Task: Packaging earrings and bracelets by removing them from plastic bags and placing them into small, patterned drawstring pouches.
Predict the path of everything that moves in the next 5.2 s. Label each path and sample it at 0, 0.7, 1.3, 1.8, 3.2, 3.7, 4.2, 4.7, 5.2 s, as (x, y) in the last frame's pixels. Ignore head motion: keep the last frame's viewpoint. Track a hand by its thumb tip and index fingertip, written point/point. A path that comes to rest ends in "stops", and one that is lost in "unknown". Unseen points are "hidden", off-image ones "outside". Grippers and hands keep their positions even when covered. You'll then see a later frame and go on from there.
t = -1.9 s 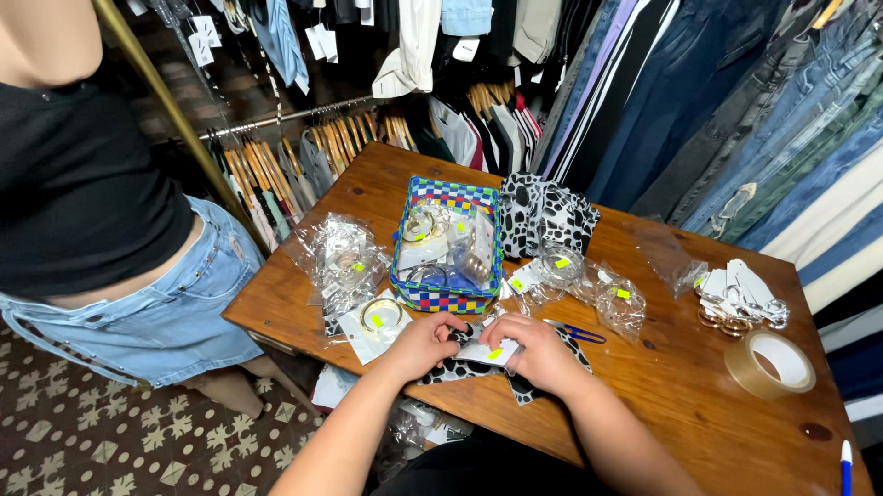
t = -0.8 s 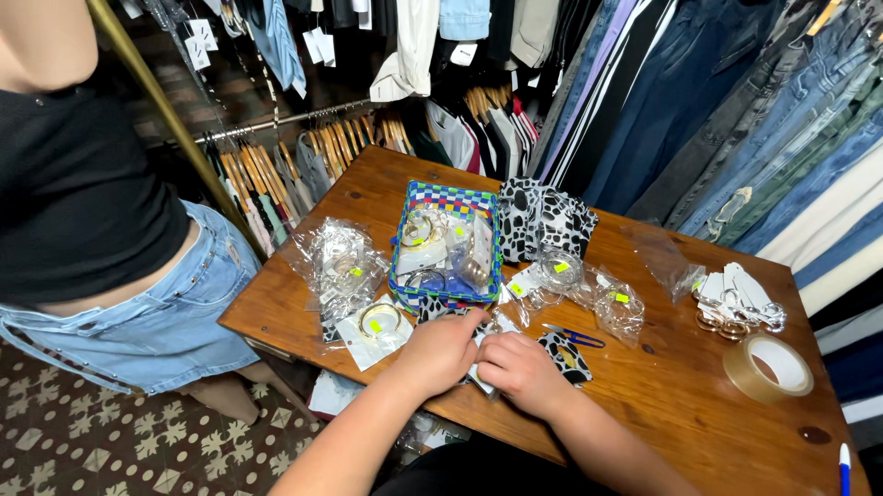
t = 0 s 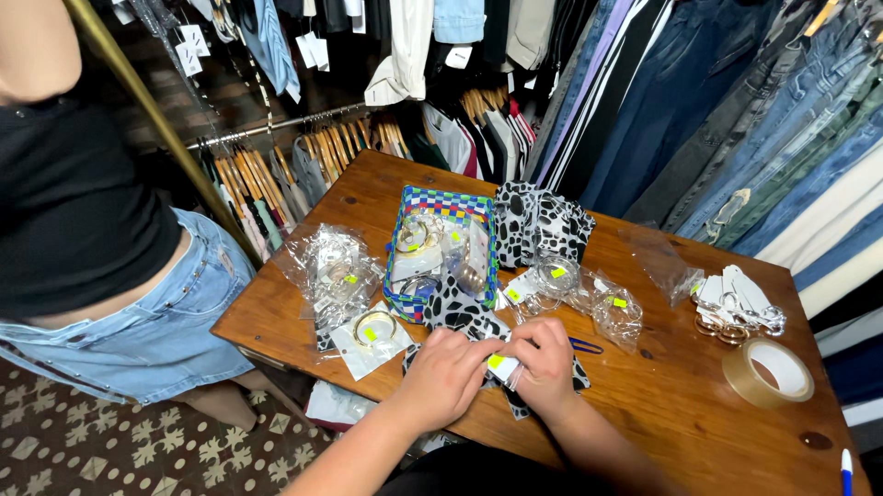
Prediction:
white earring card with yellow sticker: (502, 364) (497, 332) (488, 351) (495, 340) (514, 362) (509, 370) (513, 382) (514, 373) (516, 364)
black and white spotted pouch: (459, 311) (469, 327) (476, 358) (468, 385) (474, 362) (470, 357) (442, 349) (448, 334) (447, 339)
left hand: (484, 364)/(500, 345) (494, 359)/(489, 345) (480, 361)/(468, 367) (467, 359)/(467, 369) (474, 358)/(466, 368) (473, 349)/(471, 352) (490, 368)/(486, 372) (490, 365)/(487, 366) (488, 366)/(481, 372)
right hand: (489, 353)/(503, 350) (493, 335)/(501, 337) (482, 361)/(486, 362) (496, 353)/(500, 367) (528, 368)/(531, 367) (514, 372)/(519, 371) (507, 375)/(512, 373) (509, 363)/(520, 371) (509, 352)/(519, 359)

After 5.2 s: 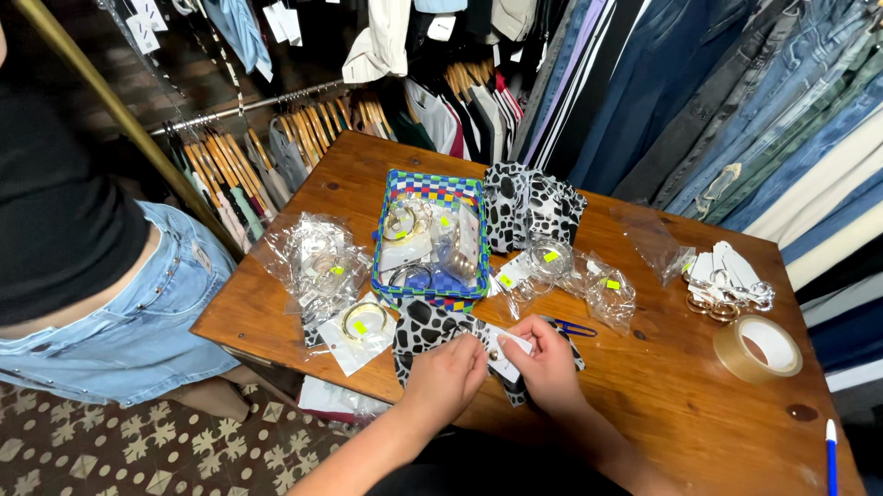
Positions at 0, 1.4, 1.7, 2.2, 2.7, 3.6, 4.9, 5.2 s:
white earring card with yellow sticker: (508, 351) (482, 360) (476, 361) (488, 363) (494, 357) (507, 350) (510, 341) (504, 336)
black and white spotted pouch: (437, 329) (447, 341) (452, 344) (428, 339) (435, 348) (453, 378) (471, 359) (470, 355)
left hand: (480, 355)/(472, 362) (466, 362)/(453, 371) (452, 347)/(441, 362) (469, 351)/(455, 368) (471, 368)/(462, 381) (467, 384)/(459, 343) (475, 385)/(471, 322) (490, 368)/(479, 311)
right hand: (501, 340)/(511, 346) (495, 367)/(488, 364) (483, 369)/(481, 365) (482, 366)/(492, 369) (490, 361)/(498, 361) (511, 357)/(509, 346) (505, 349)/(509, 346) (504, 340)/(507, 335)

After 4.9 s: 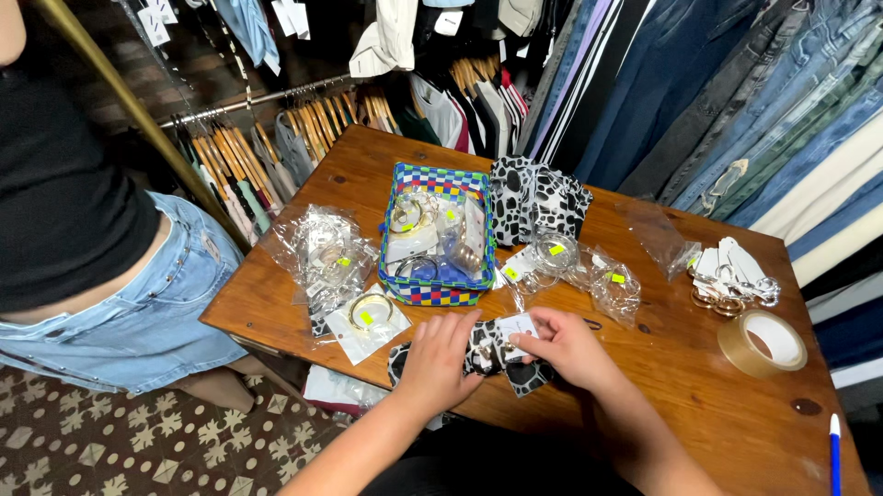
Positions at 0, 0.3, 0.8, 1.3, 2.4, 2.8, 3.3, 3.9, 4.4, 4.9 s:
white earring card with yellow sticker: (516, 333) (510, 328) (501, 317) (500, 322) (499, 315) (494, 350) (487, 360) hidden hidden hidden
black and white spotted pouch: (477, 350) (477, 346) (467, 364) (463, 369) (487, 355) (489, 389) (486, 400) (462, 356) (467, 371) (460, 360)
left hand: (481, 376)/(477, 313) (497, 358)/(486, 302) (475, 341)/(476, 330) (487, 326)/(480, 324) (489, 326)/(480, 329) (483, 343)/(482, 341) (481, 340)/(476, 341) (473, 329)/(473, 320) (475, 343)/(475, 332) (475, 340)/(473, 330)
right hand: (512, 341)/(515, 338) (510, 332)/(514, 326) (499, 321)/(501, 316) (496, 330)/(497, 326) (505, 332)/(508, 327) (507, 348)/(509, 346) (507, 349)/(507, 345) (499, 336)/(497, 321) (495, 344)/(494, 335) (494, 335)/(495, 333)

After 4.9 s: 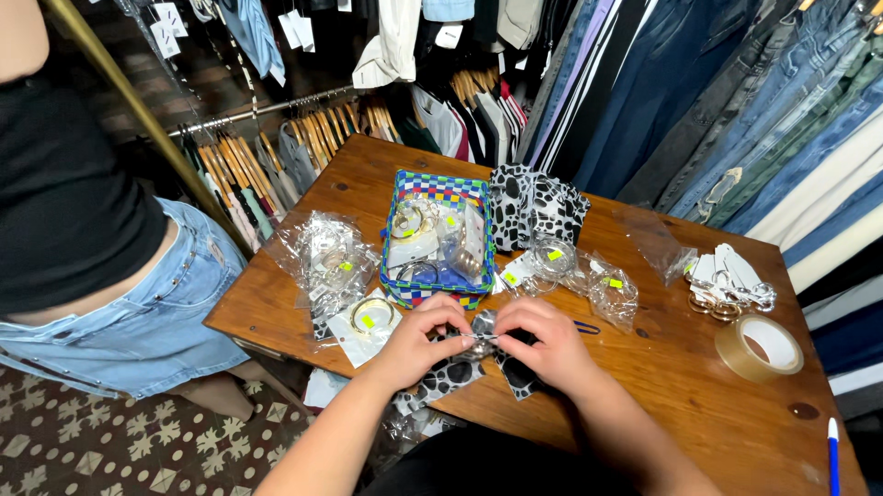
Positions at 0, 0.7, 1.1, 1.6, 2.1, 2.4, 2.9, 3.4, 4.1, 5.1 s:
black and white spotted pouch: (458, 364) (466, 362) (473, 342) (463, 332) (473, 344) (466, 351) (464, 348) (473, 345) (475, 373) (482, 361)
left hand: (473, 344)/(471, 334) (467, 353)/(461, 351) (467, 345)/(454, 349) (466, 360)/(458, 364) (457, 344)/(447, 350) (463, 339)/(453, 346) (462, 330)/(455, 336) (458, 324)/(450, 330) (483, 344)/(484, 342) (480, 359)/(474, 358)
right hand: (491, 339)/(492, 337) (487, 351)/(496, 357) (491, 352)/(486, 352) (483, 362)/(474, 357) (485, 351)/(475, 341) (476, 344)/(476, 345) (473, 338)/(480, 342) (497, 343)/(495, 322) (496, 344)/(497, 338) (487, 366)/(502, 359)

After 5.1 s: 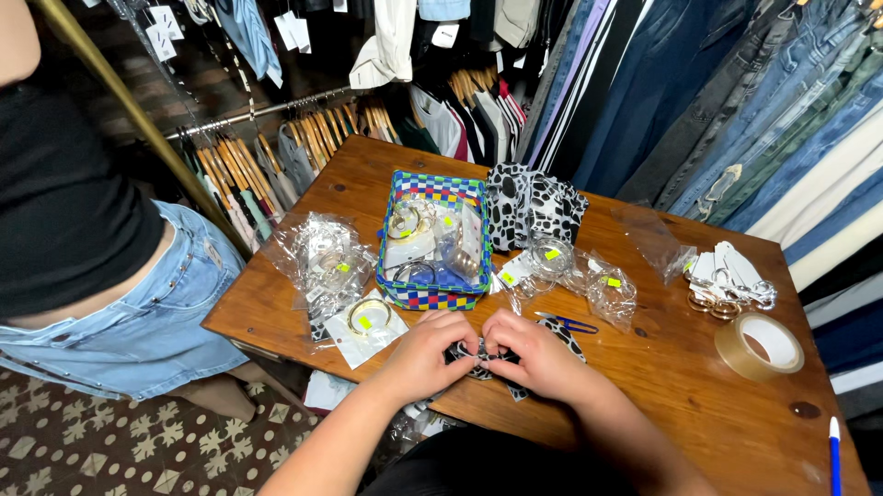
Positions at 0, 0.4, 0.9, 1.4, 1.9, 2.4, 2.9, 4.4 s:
black and white spotted pouch: (477, 358) (479, 354) (471, 354) (486, 345) (499, 333) (624, 200) (586, 212) (600, 205)
left hand: (476, 356)/(469, 355) (478, 347)/(474, 348) (463, 309)/(464, 314) (458, 333)/(455, 327) (446, 305)/(422, 315) (439, 308)/(436, 312) (401, 315)/(400, 323) (448, 193)/(443, 206)
right hand: (483, 363)/(498, 356) (480, 366)/(502, 339) (473, 387)/(465, 340) (490, 362)/(470, 327) (504, 354)/(486, 311) (619, 209)/(639, 211) (595, 230)/(616, 225) (536, 310)/(532, 303)

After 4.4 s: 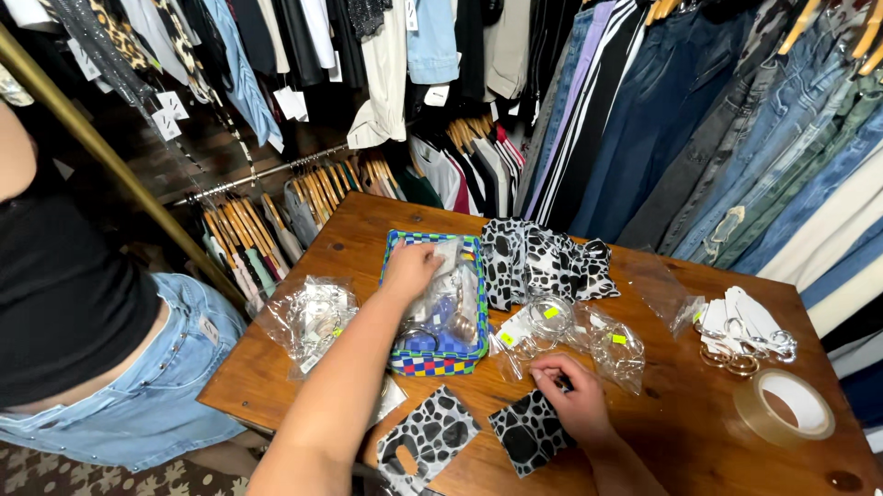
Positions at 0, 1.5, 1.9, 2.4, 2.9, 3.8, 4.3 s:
clear earring packet with yellow sticker: (444, 256) (516, 310) (522, 310) (514, 307) (522, 318) (505, 315) (487, 322)
clear packet of gold earrings: hidden hidden hidden hidden hidden (461, 270) (464, 327)
left hand: (441, 255)/(437, 268) (429, 278)/(424, 267) (432, 275)/(428, 261) (438, 283)/(437, 277) (434, 278)/(438, 282) (449, 248)/(453, 242) (465, 283)/(472, 281)
right hand: (535, 377)/(531, 370) (525, 319)/(520, 296) (524, 314)/(520, 303) (529, 299)/(529, 281) (536, 307)/(536, 291) (524, 304)/(525, 284) (498, 307)/(507, 282)

